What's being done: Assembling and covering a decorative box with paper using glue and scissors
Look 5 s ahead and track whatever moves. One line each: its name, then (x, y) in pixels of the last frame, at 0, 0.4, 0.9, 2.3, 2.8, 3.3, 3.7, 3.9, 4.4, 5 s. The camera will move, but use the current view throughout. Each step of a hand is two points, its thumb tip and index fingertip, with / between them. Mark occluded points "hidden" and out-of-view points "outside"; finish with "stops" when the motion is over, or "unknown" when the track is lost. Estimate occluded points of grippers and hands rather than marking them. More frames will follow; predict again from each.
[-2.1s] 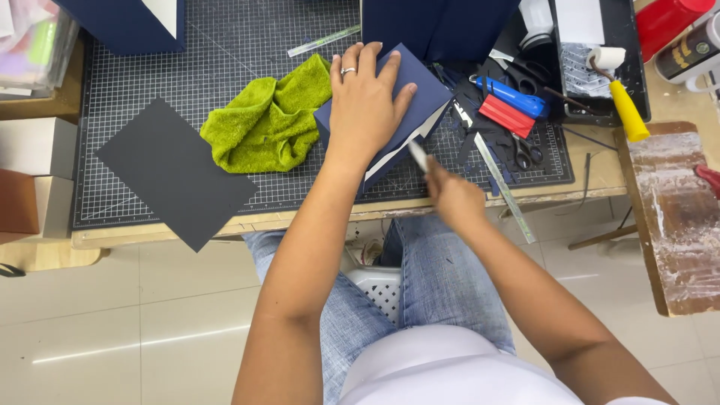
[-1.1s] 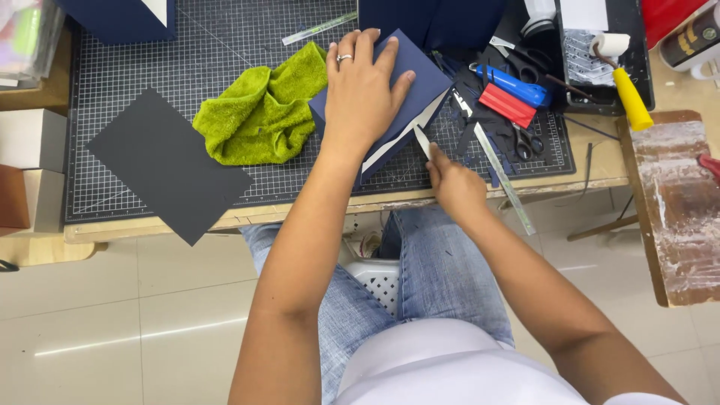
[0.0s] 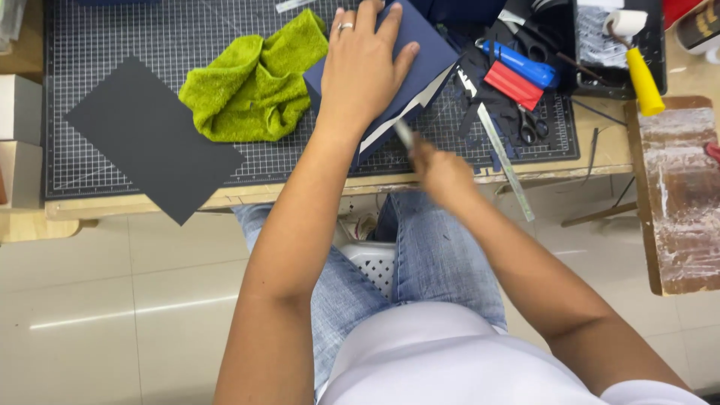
white bone folder: (409, 142) (425, 131) (380, 171) (382, 183) (398, 157) (438, 133) (429, 126) (406, 144) (388, 165) (400, 155)
right hand: (414, 160)/(412, 143) (431, 141)/(431, 126) (388, 187)/(384, 163) (400, 192)/(388, 172) (409, 171)/(401, 147) (438, 143)/(435, 119) (433, 141)/(434, 122) (418, 156)/(413, 145) (405, 174)/(400, 155) (407, 174)/(399, 160)

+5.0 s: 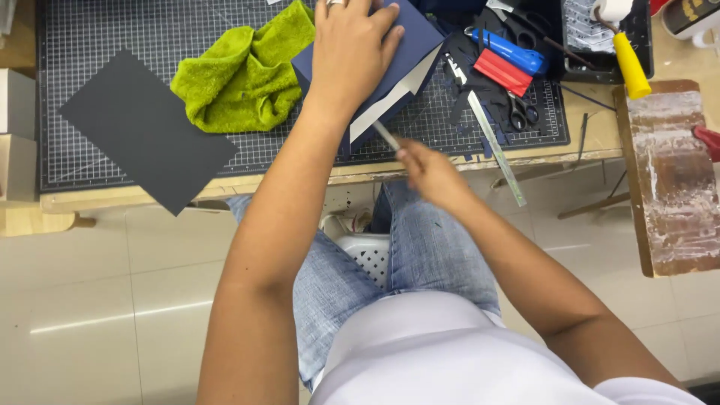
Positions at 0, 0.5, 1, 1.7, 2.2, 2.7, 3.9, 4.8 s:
navy paper-covered box with cream interior: (369, 63) (364, 77) (372, 111) (362, 108) (365, 107) (383, 125) stops
white bone folder: (393, 143) hidden (588, 191) (484, 186) (555, 238) hidden (587, 93) (602, 184)
left hand: (402, 32)/(395, 9) (319, 41)/(346, 16) (347, 102)/(370, 63) (362, 138)/(372, 135) (333, 85)/(292, 38) (433, 103)/(453, 109) (449, 134)/(440, 110) (450, 133)/(427, 107)
right hand: (400, 161)/(392, 148) (475, 158)/(471, 134) (465, 164)/(468, 141) (441, 169)/(434, 161) (474, 178)/(477, 151) (513, 163)/(526, 132) (467, 81)/(467, 58) (480, 172)/(480, 167)

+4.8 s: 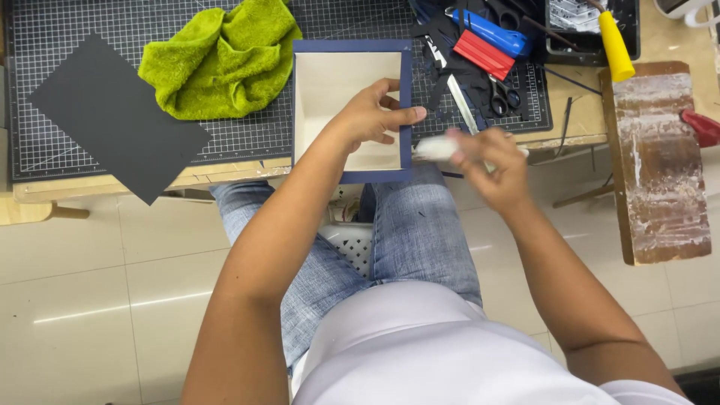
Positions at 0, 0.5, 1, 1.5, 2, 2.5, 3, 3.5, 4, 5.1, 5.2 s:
navy paper-covered box with cream interior: (352, 110) (334, 98) (313, 68) (341, 72) (337, 94) (341, 100) (344, 99) (344, 99) (345, 100) (337, 91) (340, 87)
white bone folder: (464, 150) (549, 104) (536, 106) (539, 114) stops
small black-handled scissors: (499, 91) (499, 91) (499, 91) (504, 93) (512, 99) (442, 177) (436, 174) (436, 173) (437, 173) (465, 50) (451, 62)
left hand: (422, 116)/(402, 90) (398, 107)/(395, 92) (316, 94)/(310, 96) (374, 82)/(371, 75) (384, 105)/(377, 89) (387, 112)/(381, 90) (390, 115)/(383, 93) (389, 114)/(385, 94) (391, 116)/(387, 96) (380, 100)/(369, 82) (383, 99)/(371, 81)
right hand: (453, 156)/(453, 151) (539, 98)/(545, 68) (497, 103)/(512, 101) (507, 106)/(517, 97) (511, 128)/(525, 120) (435, 195)/(435, 198) (425, 190)/(426, 198) (429, 191)/(430, 204) (430, 190)/(435, 205) (422, 80)/(461, 51) (422, 93)/(464, 63)

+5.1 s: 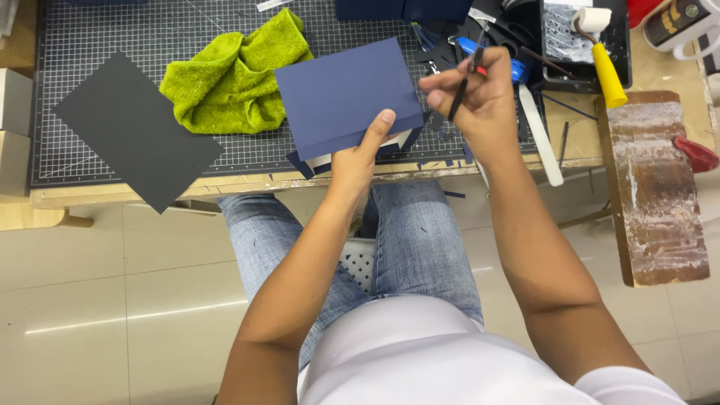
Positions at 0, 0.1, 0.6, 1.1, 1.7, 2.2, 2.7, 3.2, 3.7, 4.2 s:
small black-handled scissors: (470, 70) (459, 81) (475, 78) (438, 54) (482, 72) (371, 204) stops
left hand: (389, 114)/(379, 98) (392, 113)/(380, 97) (391, 112)/(381, 97) (402, 121)/(373, 94) (330, 186)/(315, 156) (329, 163)/(326, 137) stops
right hand: (429, 97)/(466, 72) (429, 109)/(469, 83) (439, 93)/(476, 74) (414, 89)/(452, 57) (436, 112)/(466, 84) (361, 233)/(374, 233) (363, 226)/(374, 230) (364, 224)/(375, 232) (364, 226)/(375, 238) (366, 224)/(381, 235)

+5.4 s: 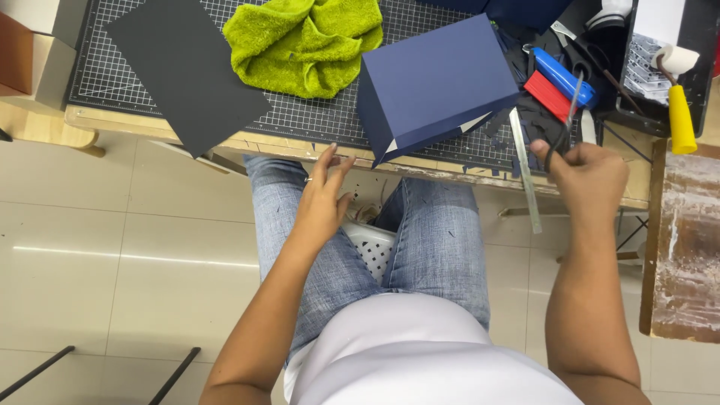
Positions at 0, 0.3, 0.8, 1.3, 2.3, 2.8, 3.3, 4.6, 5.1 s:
navy paper-covered box with cream interior: (436, 88) (436, 88) (409, 126) (421, 122) (478, 192) (420, 128) stops
small black-handled scissors: (567, 124) (563, 151) (546, 149) hidden hidden (549, 149) stops
glue roller with yellow handle: (677, 99) (677, 99) (677, 99) (677, 99) (677, 99) (677, 99) (677, 99) (709, 82) (685, 71)
left hand: (353, 193)/(355, 160) (404, 155)/(363, 98) (377, 73)/(375, 57) (387, 100)/(319, 58) (373, 154)/(344, 88) (366, 129)/(344, 90) (460, 114)/(471, 69) (470, 65)/(476, 10) (457, 52)/(466, 11)
right hand: (536, 143)/(562, 171) (536, 164)/(558, 171) (534, 168)/(541, 161) (489, 104)/(516, 71) (502, 107)/(519, 82) (473, 138)/(486, 138) (474, 116)/(478, 125) (697, 95)/(714, 83) (674, 80)/(679, 69)

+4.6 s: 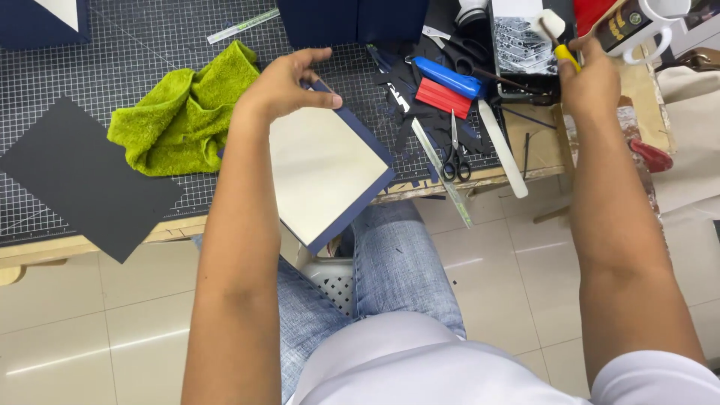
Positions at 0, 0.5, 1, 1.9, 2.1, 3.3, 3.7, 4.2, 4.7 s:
glue roller with yellow handle: (564, 53) (546, 46) (559, 40) (392, 152) (353, 119) (347, 98) (401, 144) (409, 153) (432, 167)
left hand: (339, 105)/(331, 52) (327, 94)/(325, 54) (327, 90)/(324, 48) (316, 73)/(323, 52) (298, 49)/(316, 50) (272, 38)/(287, 46) (271, 36)/(295, 47) stops
right hand: (565, 63)/(575, 48) (544, 52)/(547, 40) (555, 50)/(562, 37) (415, 167)/(399, 150) (378, 137)/(365, 115) (368, 113)/(358, 90) (425, 158)/(412, 136) (432, 173)/(421, 149) (454, 182)/(443, 159)

